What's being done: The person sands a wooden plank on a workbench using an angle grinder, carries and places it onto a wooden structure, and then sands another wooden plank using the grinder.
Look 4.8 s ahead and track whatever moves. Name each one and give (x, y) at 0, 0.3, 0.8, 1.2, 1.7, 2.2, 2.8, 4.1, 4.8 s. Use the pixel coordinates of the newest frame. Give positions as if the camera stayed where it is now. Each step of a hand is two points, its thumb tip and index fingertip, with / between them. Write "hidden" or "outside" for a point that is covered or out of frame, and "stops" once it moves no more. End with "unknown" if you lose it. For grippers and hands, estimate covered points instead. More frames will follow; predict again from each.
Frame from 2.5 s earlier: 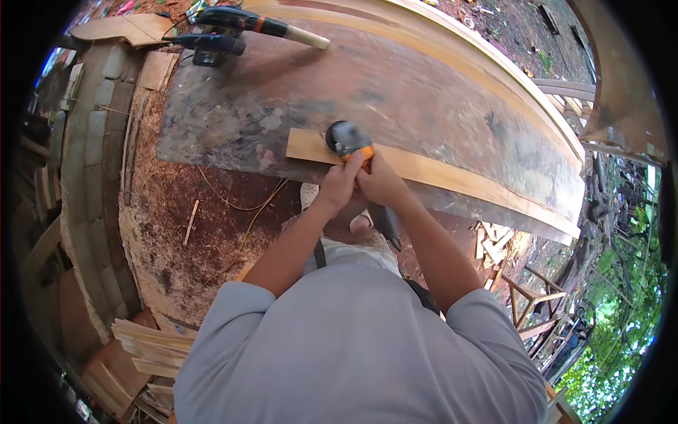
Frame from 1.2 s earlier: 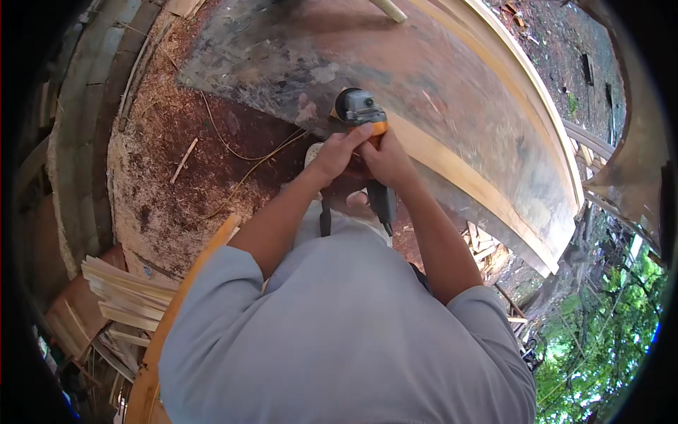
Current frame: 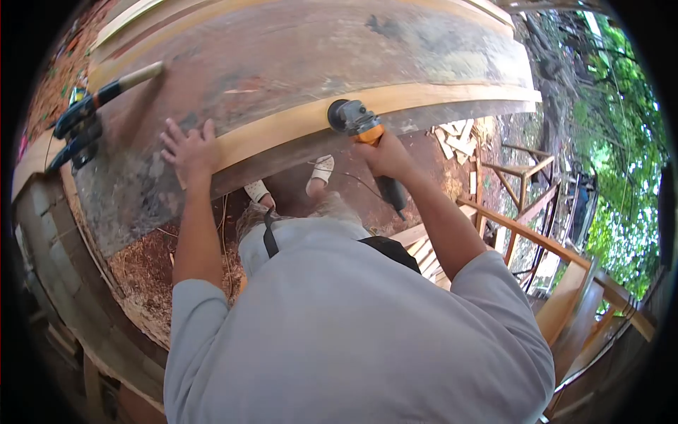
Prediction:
orange and black angle grinder: (369, 134) (426, 117) (390, 136) (284, 169) (200, 170) (398, 106) (468, 102) (357, 135) (461, 115)
long wooden plank with dark streak: (408, 95) (394, 98) (392, 98) (355, 110) (355, 110) (403, 98) (415, 91) (381, 100) (432, 89)
left hand: (210, 122)/(192, 130) (210, 123)/(190, 134) (205, 125)/(191, 133) (115, 170)/(120, 157) (120, 186)/(126, 173) (276, 114)/(262, 119) (279, 107)/(260, 118) (197, 160)/(186, 150) (310, 90)/(296, 95)
right hand: (357, 145)/(361, 139) (415, 119)/(415, 118) (376, 141)/(379, 137) (270, 183)/(279, 173) (207, 193)/(213, 174) (385, 114)/(389, 114) (457, 99)/(455, 104) (343, 149)/(349, 142) (453, 119)/(454, 120)

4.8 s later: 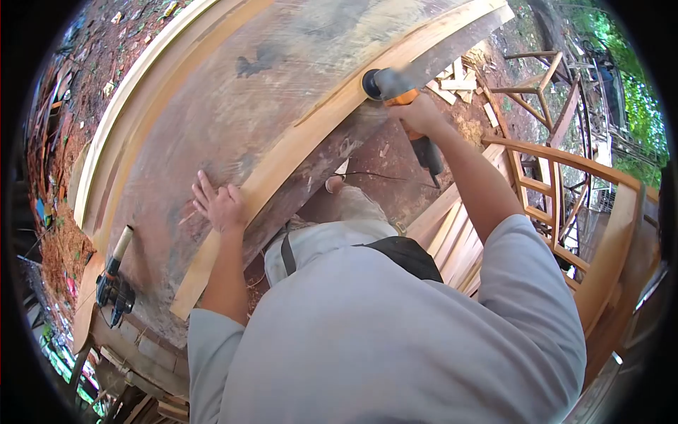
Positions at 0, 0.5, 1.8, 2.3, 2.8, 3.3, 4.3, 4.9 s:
orange and black angle grinder: (403, 100) (420, 82) (354, 103) (437, 45) (399, 84) (339, 140) (475, 38) (411, 76)
long wooden plank with dark streak: (331, 113) hidden (316, 126) (335, 108) (335, 112) (341, 112) (359, 77) (346, 87)
right hand: (392, 114)/(398, 109) (406, 91)/(409, 90) (346, 125)/(356, 119) (429, 52)/(432, 51) (388, 99)/(395, 96) (337, 164)/(344, 151) (467, 40)/(467, 39) (409, 89)/(412, 85)

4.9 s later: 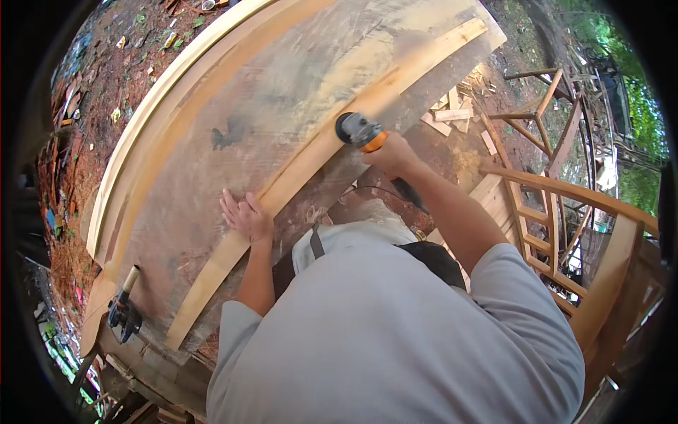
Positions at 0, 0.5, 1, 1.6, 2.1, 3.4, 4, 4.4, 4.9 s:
orange and black angle grinder: (373, 141) (315, 173) (418, 82) (462, 56) (373, 124) (488, 40) (412, 88) (440, 75) (490, 43)
long wooden plank with dark streak: (297, 173) (298, 173) (297, 178) (298, 177) (303, 161) (325, 138) (318, 143) stops
left hand: (250, 195)/(249, 203) (242, 196)/(242, 201) (246, 195)/(241, 198) (242, 198)/(236, 202) (247, 193)/(237, 197) (341, 87)/(330, 98) (330, 92)/(323, 86) (338, 81)/(328, 88) (335, 87)/(329, 100)
right hand: (369, 157)/(376, 149) (321, 194)/(329, 182) (412, 93)/(415, 88) (450, 59)/(454, 62) (376, 143)/(382, 135) (479, 42)/(481, 44) (414, 104)/(416, 98) (440, 87)/(441, 83) (485, 48)/(482, 46)

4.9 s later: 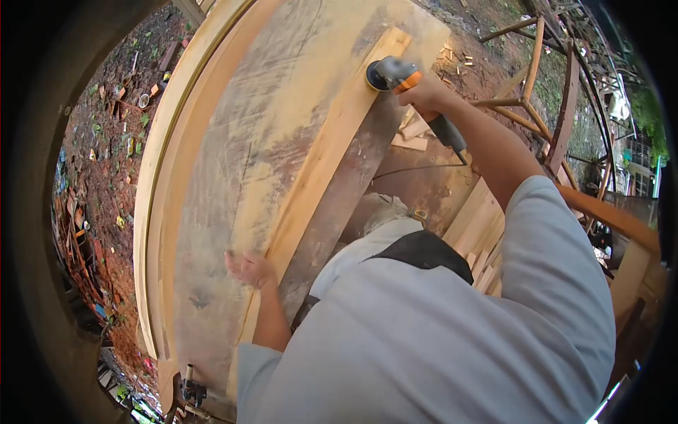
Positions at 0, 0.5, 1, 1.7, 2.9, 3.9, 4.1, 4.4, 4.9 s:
orange and black angle grinder: (409, 84) (421, 68) (354, 163) (413, 42) (403, 87) (283, 311) (296, 314) (316, 249) (352, 193)
long wooden plank with dark streak: (263, 284) (261, 282) (260, 288) (269, 273) (270, 273) (249, 386) (249, 386) (249, 386) (247, 290)
left hand: (245, 251)/(249, 254) (246, 250)/(251, 255) (247, 248)/(249, 249) (268, 207)/(264, 212) (268, 205)/(266, 215) (329, 335)/(324, 316) (339, 330)/(322, 305) (350, 296)/(332, 277) (262, 287)/(246, 285)
right hand: (400, 102)/(399, 94) (411, 86)/(419, 82) (357, 182)/(360, 166) (405, 60)/(407, 57) (394, 102)/(398, 96) (277, 299)/(275, 289) (293, 309)/(286, 300) (314, 257)/(315, 246) (344, 211)/(347, 201)

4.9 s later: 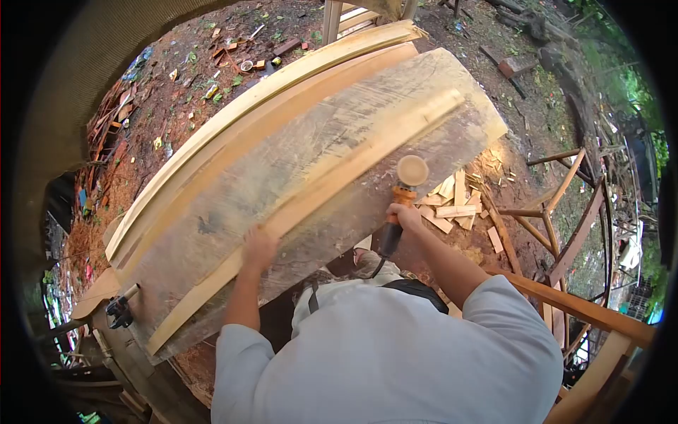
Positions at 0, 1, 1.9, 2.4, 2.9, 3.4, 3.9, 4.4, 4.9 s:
orange and black angle grinder: (403, 199) (359, 180) stops
long wooden plank with dark streak: (278, 225) (228, 338) outside outside outside hidden hidden hidden hidden
long yellowish wooden plank: (207, 161) (207, 161) (207, 161) (207, 161) (207, 161) (207, 161) (207, 161) (207, 177) (161, 145)
left hand: (280, 242)/(265, 235) (233, 277)/(258, 303) outside outside outside (248, 345)/(246, 339) (190, 227)/(188, 222) (183, 194)/(176, 199) (140, 154)/(137, 161)
right hand: (388, 211)/(393, 207) (339, 317)/(349, 306) outside outside outside outside (356, 397)/(365, 394) (358, 400)/(363, 398) (411, 252)/(418, 246)

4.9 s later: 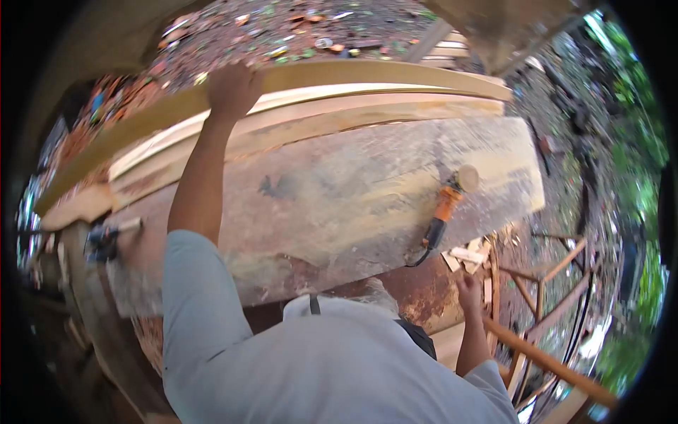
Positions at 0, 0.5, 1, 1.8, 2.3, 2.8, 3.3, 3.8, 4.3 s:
orange and black angle grinder: (447, 204) (457, 214) (458, 305) (412, 343) (317, 348) (220, 313) (227, 340) (280, 336) (188, 305)
long yellowish wooden plank: (270, 77) (305, 207) (319, 262) (251, 270) (251, 270) (251, 270) (251, 270) (257, 270) (223, 283)
left hand: (261, 72)/(247, 77) (294, 210)/(276, 224) (311, 256)/(300, 262) (361, 374)/(368, 349) (292, 378)/(300, 367) (197, 341)/(200, 335) (208, 360)/(209, 354) (173, 304)/(163, 290) (176, 315)/(190, 317)
right hand: (459, 280)/(463, 276) (445, 223)/(452, 219) (445, 302)/(456, 298) (393, 344)/(417, 330) (317, 348)/(307, 332) (207, 314)/(211, 307) (219, 335)/(223, 329) (264, 338)/(273, 330) (180, 313)/(190, 306)

